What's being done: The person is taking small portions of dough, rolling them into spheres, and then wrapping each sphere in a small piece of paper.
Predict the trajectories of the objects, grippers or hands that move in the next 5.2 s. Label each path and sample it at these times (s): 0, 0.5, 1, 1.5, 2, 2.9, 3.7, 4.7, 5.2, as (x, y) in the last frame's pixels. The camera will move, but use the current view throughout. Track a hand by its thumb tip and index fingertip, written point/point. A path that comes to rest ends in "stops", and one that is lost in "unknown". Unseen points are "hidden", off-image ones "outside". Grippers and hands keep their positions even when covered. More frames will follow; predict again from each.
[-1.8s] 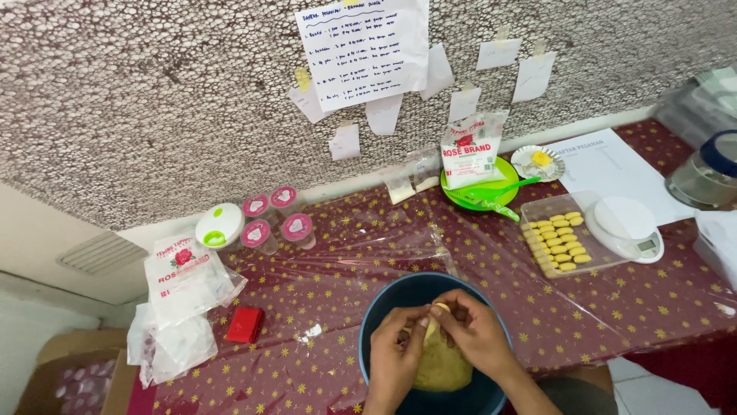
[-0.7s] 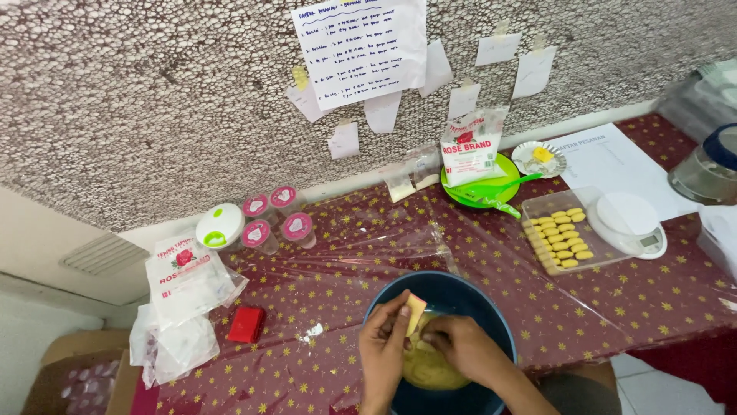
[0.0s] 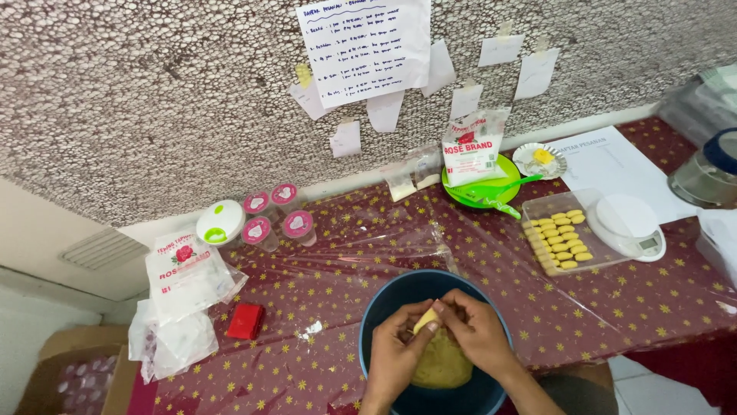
pink plastic dough mold: hidden hidden hidden hidden (414, 339) hidden (432, 294) (416, 346) (417, 339)
small oval dough piece: (427, 319) (430, 314) (425, 313) (432, 308) (429, 307) (431, 307) (428, 310) (429, 312) (432, 300)
left hand: (434, 322)/(434, 303) (424, 314)/(428, 308) (430, 320)/(424, 309) (420, 314)/(426, 301) (419, 315)/(422, 303) (423, 314)/(424, 303) (418, 313)/(420, 313) (417, 314)/(421, 309) (422, 316)/(423, 301)
right hand: (436, 304)/(437, 319) (439, 299)/(440, 321) (438, 304)/(429, 301) (435, 309)/(432, 292) (427, 322)/(426, 288) (434, 313)/(432, 290) (441, 303)/(428, 290) (441, 305)/(432, 291) (427, 320)/(432, 280)

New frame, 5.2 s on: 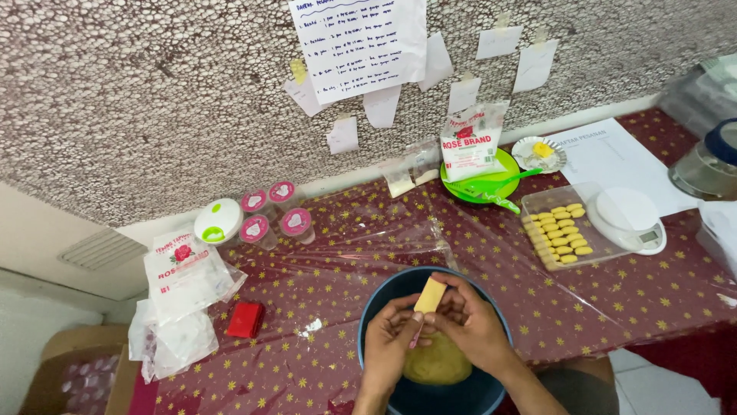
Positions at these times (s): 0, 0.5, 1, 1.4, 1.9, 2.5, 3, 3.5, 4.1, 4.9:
pink plastic dough mold: (416, 335) (419, 328) (427, 319) (430, 322) (423, 311) stops
small oval dough piece: (431, 296) (436, 292) (441, 294) (444, 296) (439, 291) (438, 292) (443, 293) (446, 297) (438, 294) (438, 295)
left hand: (421, 313)/(421, 297) (420, 317)/(426, 293) (429, 323)/(429, 292) (430, 328)/(432, 294) (422, 318)/(424, 293) (421, 316)/(421, 289) (427, 321)/(427, 294) (430, 323)/(433, 306) (420, 313)/(424, 296) (424, 316)/(426, 292)
right hand: (425, 316)/(431, 277) (428, 310)/(433, 270) (430, 307)/(436, 271) stops

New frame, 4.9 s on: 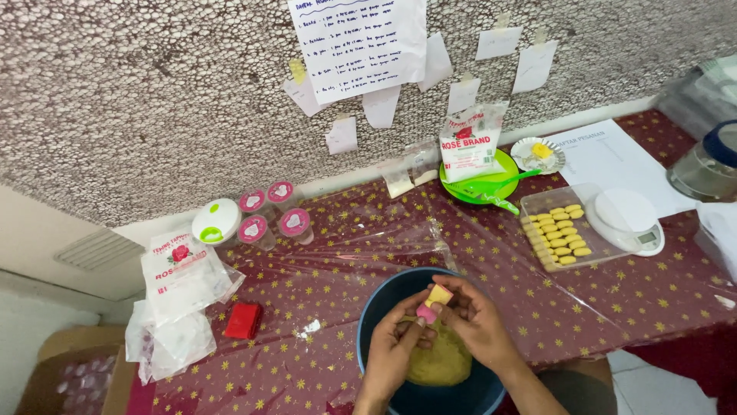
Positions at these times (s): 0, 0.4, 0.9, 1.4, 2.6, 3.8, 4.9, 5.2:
right hand: (434, 308)/(433, 281) (437, 304)/(437, 286) (437, 302)/(435, 283) (434, 306)/(430, 281) (438, 298)/(438, 289) (441, 301)/(431, 287) (441, 294)/(439, 299) (446, 292)/(437, 296)

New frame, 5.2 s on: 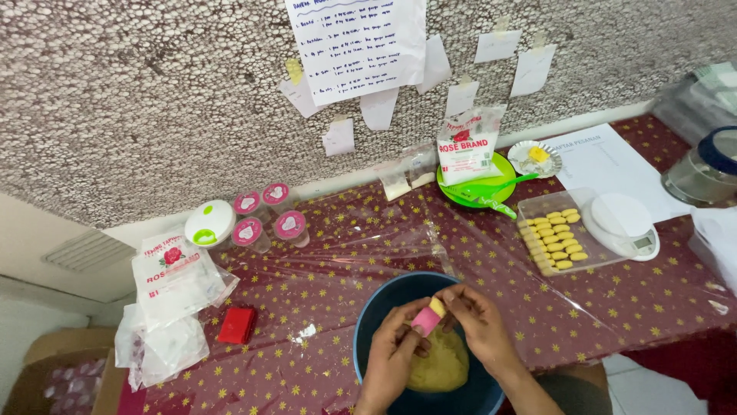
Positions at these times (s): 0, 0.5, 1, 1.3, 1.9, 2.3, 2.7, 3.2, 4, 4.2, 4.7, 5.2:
pink plastic dough mold: (425, 320) (419, 316) (418, 316) (421, 314) (422, 315) (396, 308) (396, 316) (390, 315) stops
small oval dough piece: (438, 307) (427, 299) (431, 299) (430, 296) (436, 299) (435, 294) (422, 311) (416, 313) (424, 305) (423, 310) (432, 299) (579, 214)
left hand: (421, 324)/(430, 301) (415, 321)/(419, 294) (415, 320)/(421, 292) (419, 322)/(421, 292) (421, 325)/(427, 300) (406, 310)/(414, 300) (420, 316)/(416, 310) (414, 313)/(411, 309) (412, 313)/(409, 307) stops
right hand: (443, 295)/(434, 299) (440, 301)/(427, 293) (434, 306)/(432, 289) (433, 305)/(428, 290) (433, 308)/(427, 283) (442, 296)/(432, 290) (428, 311)/(416, 307) (425, 316)/(409, 305) (426, 315)/(418, 300) (425, 318)/(420, 302) (433, 306)/(430, 294) (583, 219)/(579, 211)

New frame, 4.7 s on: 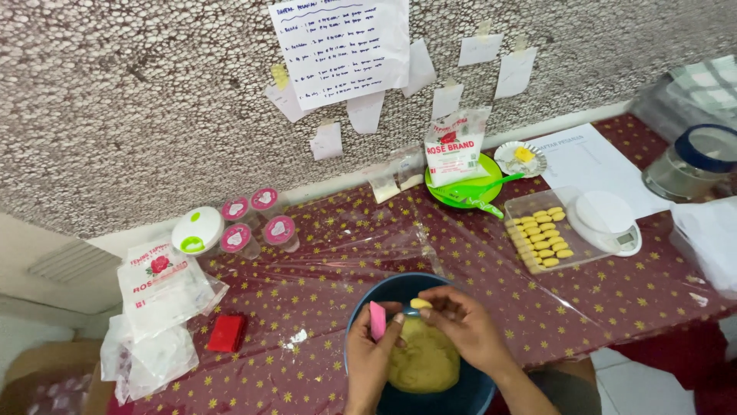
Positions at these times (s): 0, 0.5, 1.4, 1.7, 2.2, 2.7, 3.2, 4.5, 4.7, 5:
pink plastic dough mold: (377, 319) (377, 318) (377, 317) (377, 317) (362, 316) (349, 320) (352, 319) (364, 316) (362, 306) (364, 304)
small oval dough piece: (420, 303) (564, 215) (559, 223) stops
small rough lump of dough: hidden hidden hidden hidden hidden hidden hidden (414, 304) (413, 311) (416, 334)
left hand: (401, 315)/(398, 308) (401, 314)/(397, 307) (400, 313)/(397, 305) (400, 314)/(397, 306) (385, 307)/(382, 301) (372, 307)/(368, 301) (374, 309)/(372, 302) (377, 305)/(382, 295) (367, 302)/(376, 292) (372, 302)/(379, 299)
right hand: (423, 310)/(420, 298) (567, 220)/(564, 212) (569, 230)/(559, 221) (563, 229)/(560, 220) (544, 221)/(541, 211) (424, 355)/(408, 350) (411, 351)/(403, 351) (408, 315)/(402, 299) (410, 312)/(401, 305) (413, 347)/(410, 336)

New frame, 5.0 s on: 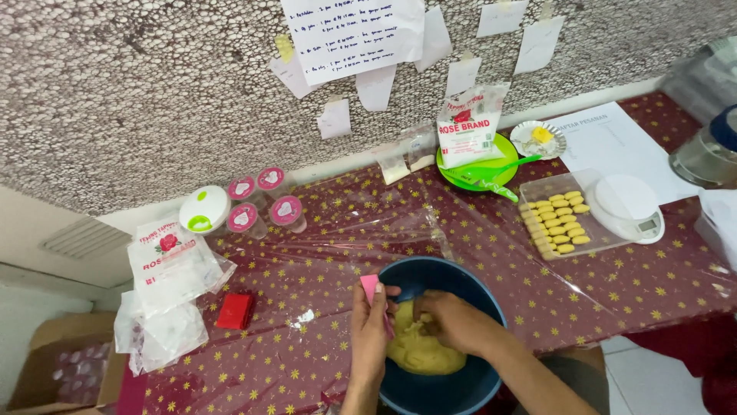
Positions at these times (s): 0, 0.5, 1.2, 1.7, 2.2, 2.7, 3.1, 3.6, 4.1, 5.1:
pink plastic dough mold: (371, 288) (381, 296) (420, 351) (420, 351) (420, 351) (420, 351) (420, 351) (420, 351) hidden hidden
small rough lump of dough: (424, 318) (416, 282) (417, 293) hidden hidden hidden hidden hidden hidden hidden
left hand: (380, 286)/(387, 283) (382, 292)/(390, 281) (399, 289)/(418, 286) (389, 291)/(401, 269) (376, 321)/(404, 273) (425, 320)/(448, 287) (409, 315)/(449, 279) (410, 332)/(424, 281) (404, 305)/(435, 270) (400, 359)/(396, 295)
right hand: (419, 332)/(418, 320) (419, 293)/(407, 277) (419, 298)/(414, 286) (404, 324)/(397, 314) (395, 381)/(372, 297) (415, 395)/(384, 292) (415, 387)/(387, 298) (401, 357)/(380, 290) outside/(352, 333) (400, 370)/(375, 279)

